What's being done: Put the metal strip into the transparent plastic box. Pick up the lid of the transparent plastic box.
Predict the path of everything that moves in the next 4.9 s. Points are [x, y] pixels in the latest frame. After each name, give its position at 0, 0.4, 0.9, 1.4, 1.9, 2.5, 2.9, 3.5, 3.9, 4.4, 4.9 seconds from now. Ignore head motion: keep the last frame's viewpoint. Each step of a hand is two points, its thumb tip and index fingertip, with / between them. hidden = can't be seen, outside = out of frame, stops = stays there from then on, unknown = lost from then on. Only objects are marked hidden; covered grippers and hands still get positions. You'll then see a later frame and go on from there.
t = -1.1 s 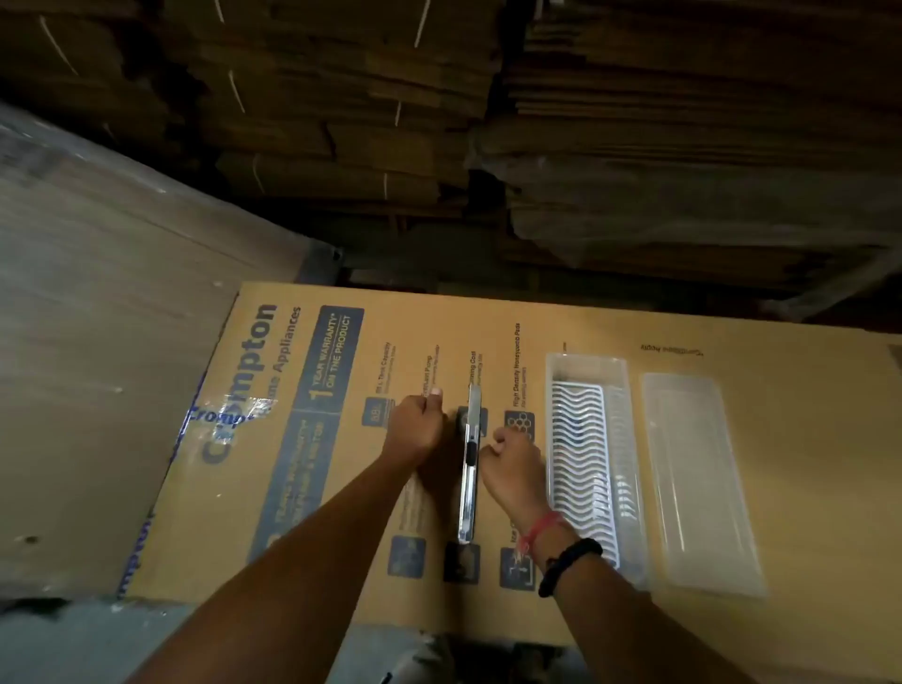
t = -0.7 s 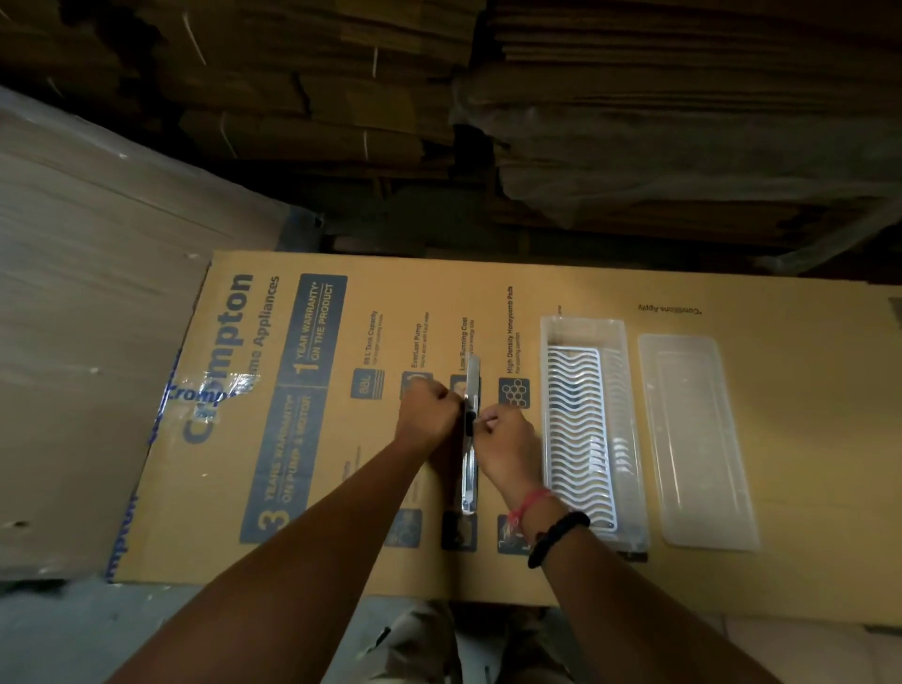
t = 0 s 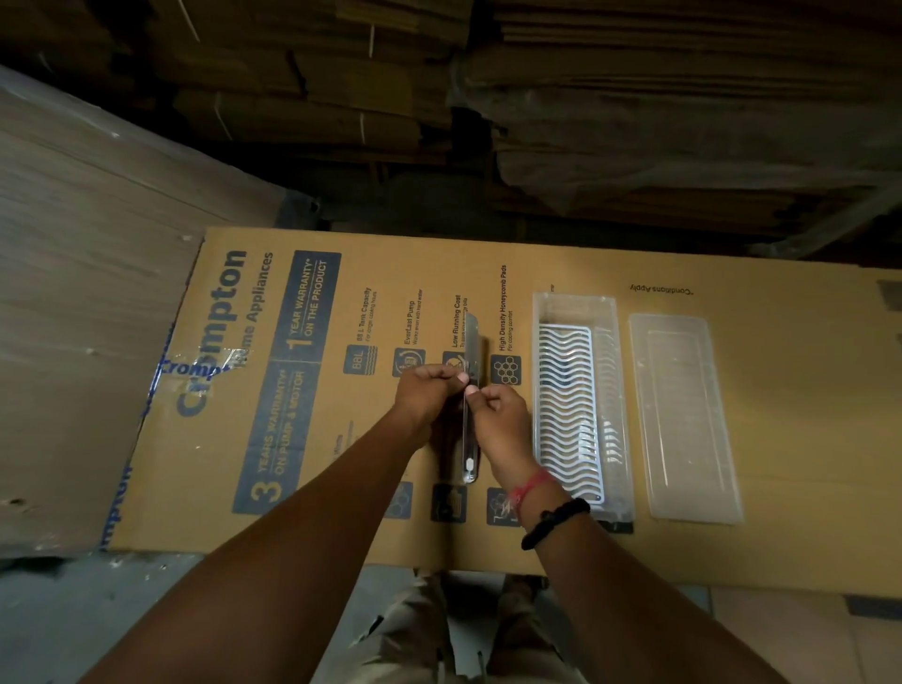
shiny metal strip (utility cutter): [471, 399] [476, 378] [504, 366] [547, 370] [576, 390] [560, 400] [562, 408] stops
transparent plastic lid: [684, 416] [684, 416] [684, 416] [684, 416] [684, 416] [684, 416] [684, 416] [685, 412] [695, 406] [618, 398] [580, 404]
left hand: [466, 382]/[469, 379] [466, 337]/[469, 341] [504, 356]/[508, 335] [550, 358]/[548, 336] [573, 380]/[570, 363] [555, 351]/[556, 358] [624, 340]/[621, 351] [647, 347]/[647, 354] [615, 314]/[603, 339] [545, 314]/[537, 351] [550, 357]/[529, 375]
right hand: [471, 385]/[474, 395] [477, 397]/[480, 396] [501, 398]/[503, 392] [550, 393]/[547, 401] [579, 414]/[579, 417] [569, 412]/[566, 412] [662, 371]/[667, 368] [646, 433]/[686, 395] [651, 413]/[705, 377] [575, 412]/[630, 365] [536, 423]/[595, 370]

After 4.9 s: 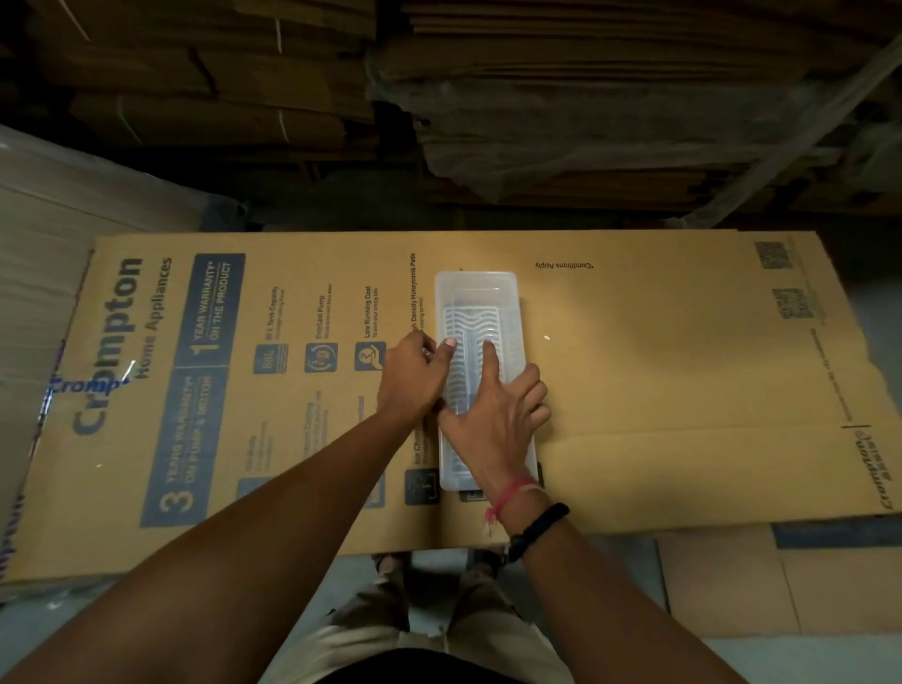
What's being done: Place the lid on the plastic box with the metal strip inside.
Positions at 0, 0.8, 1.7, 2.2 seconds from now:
left hand: [450, 335]/[435, 356] [442, 348]/[438, 366] [442, 305]/[435, 318] [435, 257]/[438, 279]
right hand: [439, 400]/[492, 344] [500, 389]/[525, 402] [508, 268]/[506, 282] [503, 270]/[505, 279]

